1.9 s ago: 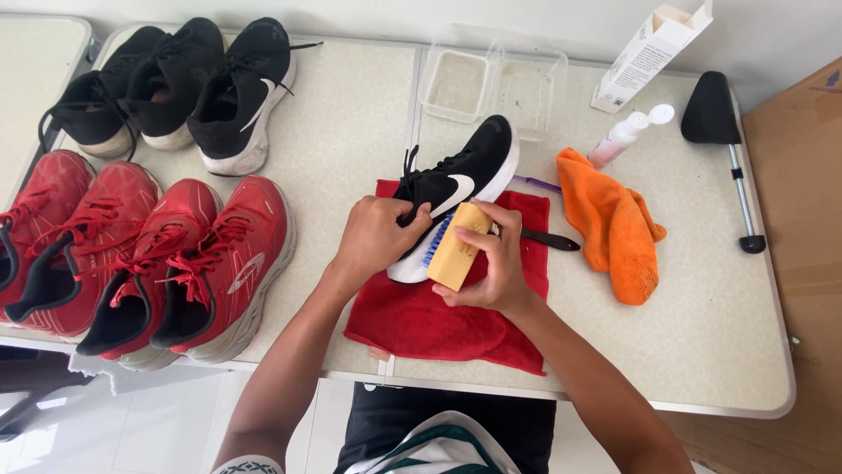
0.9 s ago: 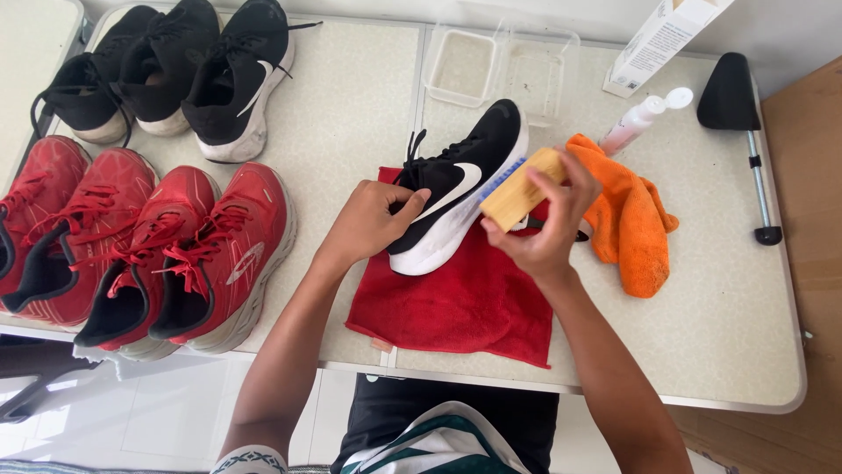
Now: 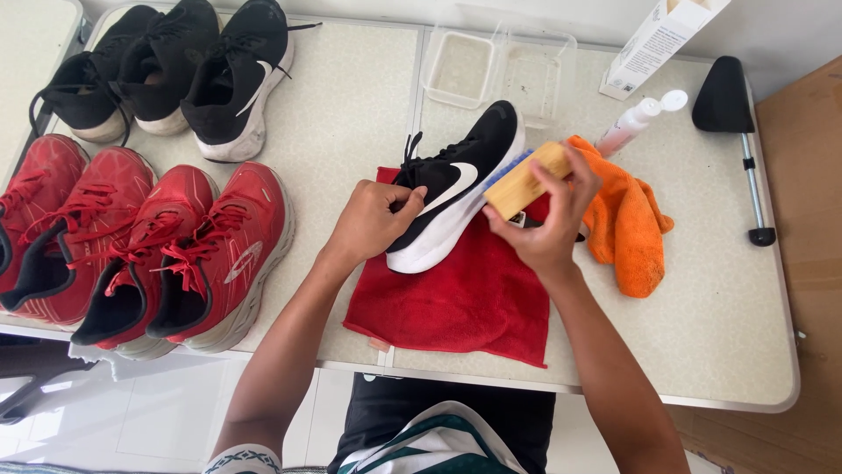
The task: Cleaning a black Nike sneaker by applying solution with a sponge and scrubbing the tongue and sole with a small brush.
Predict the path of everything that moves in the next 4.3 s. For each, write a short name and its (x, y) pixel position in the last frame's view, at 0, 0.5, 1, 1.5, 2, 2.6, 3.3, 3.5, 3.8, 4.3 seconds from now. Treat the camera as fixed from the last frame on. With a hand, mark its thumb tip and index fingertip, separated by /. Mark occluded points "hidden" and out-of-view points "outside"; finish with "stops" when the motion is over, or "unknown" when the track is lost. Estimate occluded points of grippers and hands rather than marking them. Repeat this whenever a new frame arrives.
wooden brush with blue bristles: (526, 180) (461, 232) (508, 192) (486, 211) (496, 203) (500, 196) (535, 177) (512, 191) (459, 232) (502, 197)
right hand: (485, 206)/(533, 166) (430, 272)/(464, 217) (469, 217)/(516, 175) (453, 248)/(493, 192) (460, 236)/(501, 183) (459, 223)/(504, 179) (492, 201)/(542, 163) (469, 220)/(519, 174) (427, 274)/(458, 216) (464, 225)/(504, 177)

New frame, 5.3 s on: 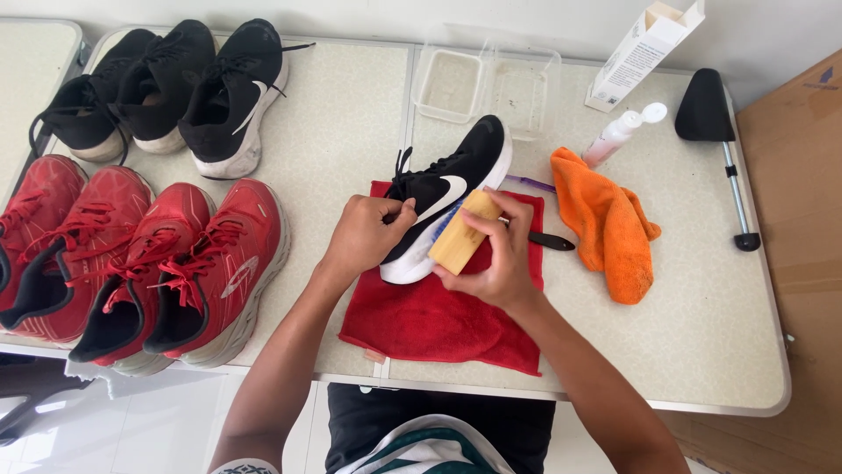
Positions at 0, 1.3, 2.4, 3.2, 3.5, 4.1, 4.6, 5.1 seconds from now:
wooden brush with blue bristles: (462, 232) (507, 195) (521, 190) (480, 216) (531, 182) (468, 229) (516, 190) (467, 229)
right hand: (432, 267)/(467, 213) (470, 218)/(508, 178) (480, 208)/(519, 175) (444, 245)/(478, 202) (490, 201)/(538, 165) (439, 262)/(470, 211) (478, 212)/(522, 174) (439, 262)/(470, 212)

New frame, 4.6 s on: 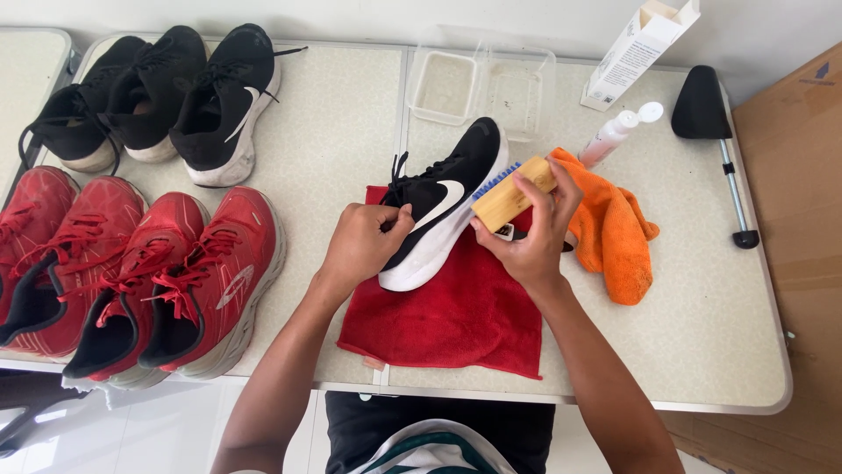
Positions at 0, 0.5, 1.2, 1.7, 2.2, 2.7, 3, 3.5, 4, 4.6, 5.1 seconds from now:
black Nike sneaker with white sole: (447, 195) (447, 194) (447, 196) (446, 193) (447, 195) (446, 194) (447, 195) (446, 195) (445, 194) (421, 179) (422, 181)
wooden brush with blue bristles: (512, 194) (464, 234) (513, 193) (460, 236) (512, 194) (464, 234) (483, 220) (486, 214) (511, 210) (448, 250) (449, 253)
left hand: (405, 211)/(405, 231) (404, 210)/(405, 231) (405, 211)/(406, 230) (402, 210)/(404, 227) (403, 212)/(404, 227) (401, 210)/(404, 229) (402, 210)/(404, 230) (403, 209)/(403, 234) (404, 210)/(403, 234) (392, 194)/(370, 227) (395, 196)/(370, 230)
right hand: (474, 216)/(518, 178) (436, 268)/(466, 217) (475, 216)/(513, 175) (432, 270)/(457, 217) (477, 219)/(519, 180) (435, 270)/(466, 215) (451, 254)/(484, 204) (451, 245)/(492, 196) (479, 241)/(526, 184) (445, 299)/(446, 244) (445, 297)/(447, 252)

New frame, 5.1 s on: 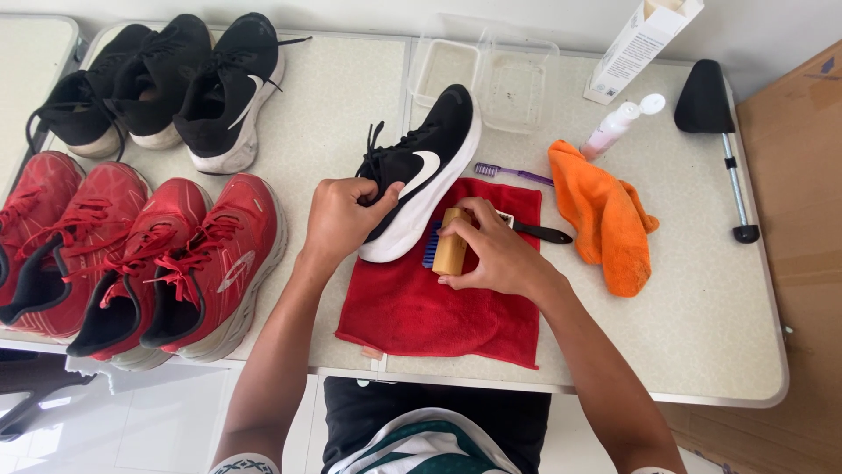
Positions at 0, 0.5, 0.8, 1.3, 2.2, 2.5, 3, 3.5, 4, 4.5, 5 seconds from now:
black Nike sneaker with white sole: (422, 169) (422, 167) (422, 167) (422, 168) (425, 167) (439, 177) (442, 179) (433, 172) stops
wooden brush with blue bristles: (449, 241) (463, 221) (459, 255) (443, 279) stops
orange cloth: (604, 216) (604, 216) (604, 216) (604, 216) (608, 208) (580, 208) (562, 199) (534, 210) (525, 216) (515, 216) (502, 220)
left hand: (396, 183)/(370, 217) (395, 183)/(369, 217) (395, 184)/(370, 216) (395, 185)/(371, 217) (400, 187)/(364, 217) (408, 189)/(389, 221) (416, 192)/(393, 224) (407, 187)/(388, 224) stops
right hand: (444, 285)/(446, 240) (454, 269)/(466, 208) (458, 295)/(453, 245) (451, 276)/(442, 222) (648, 150)/(640, 189) (547, 166)/(548, 202) (488, 171)/(484, 165) (447, 218)/(444, 212) (436, 243)/(439, 245) (423, 261)/(427, 262) (425, 276)/(418, 276)

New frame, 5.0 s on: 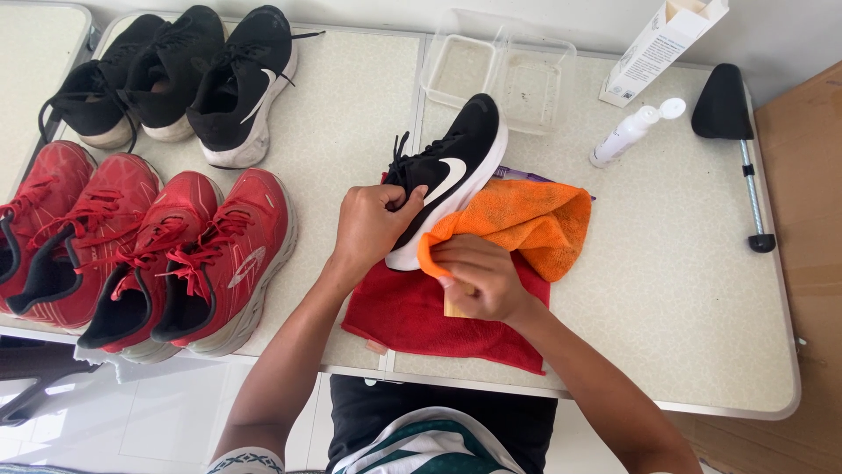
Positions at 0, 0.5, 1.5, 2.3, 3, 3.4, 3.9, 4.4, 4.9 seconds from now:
orange cloth: (520, 224) (517, 218) (537, 208) (529, 200) (543, 188) (535, 197) (515, 222) (510, 226) (531, 200)
right hand: (439, 278)/(431, 277) (432, 256)/(432, 253) (483, 222)/(478, 213) (489, 199)/(489, 188) (569, 164)/(581, 151) (523, 173)/(518, 172) (433, 258)/(433, 254) (420, 279)/(432, 278) (566, 189)/(562, 206)

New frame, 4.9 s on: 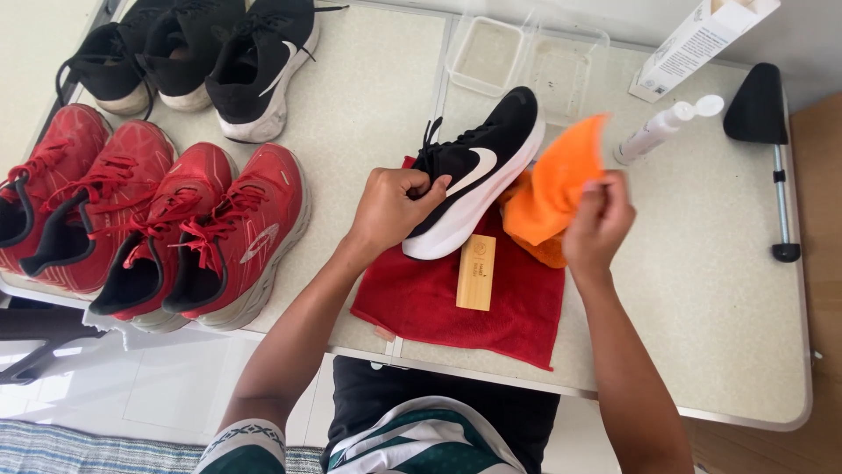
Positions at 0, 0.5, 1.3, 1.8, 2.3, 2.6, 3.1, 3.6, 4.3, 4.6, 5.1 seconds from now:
black Nike sneaker with white sole: (478, 166) (478, 168) (473, 164) (473, 165) (476, 167) (474, 170) (461, 178) (459, 178) (462, 178) (458, 184) (458, 185)
orange cloth: (553, 192) (755, 257) (689, 263) stops
purple toothbrush: (621, 185) (621, 185) (562, 167) (606, 134) (538, 50) (520, 45) (510, 49) (509, 50) (588, 122) (594, 166) (574, 206)
left hand: (443, 177)/(421, 211) (452, 196)/(405, 205) (443, 188)/(416, 209) (442, 187)/(418, 209) (449, 194)/(401, 205) (449, 198)/(401, 210) (436, 201)/(390, 212) (434, 201)/(389, 213) (432, 201)/(399, 217) (426, 188)/(401, 185) (421, 165)/(389, 177)
right hand: (592, 183)/(585, 201) outside (556, 190)/(564, 165) (598, 158)/(607, 152) (538, 67)/(534, 52) (527, 61)/(517, 46) (517, 61)/(512, 60) (519, 62)/(513, 57) (586, 156)/(580, 131) (588, 170)/(579, 168) (537, 204)/(568, 211)

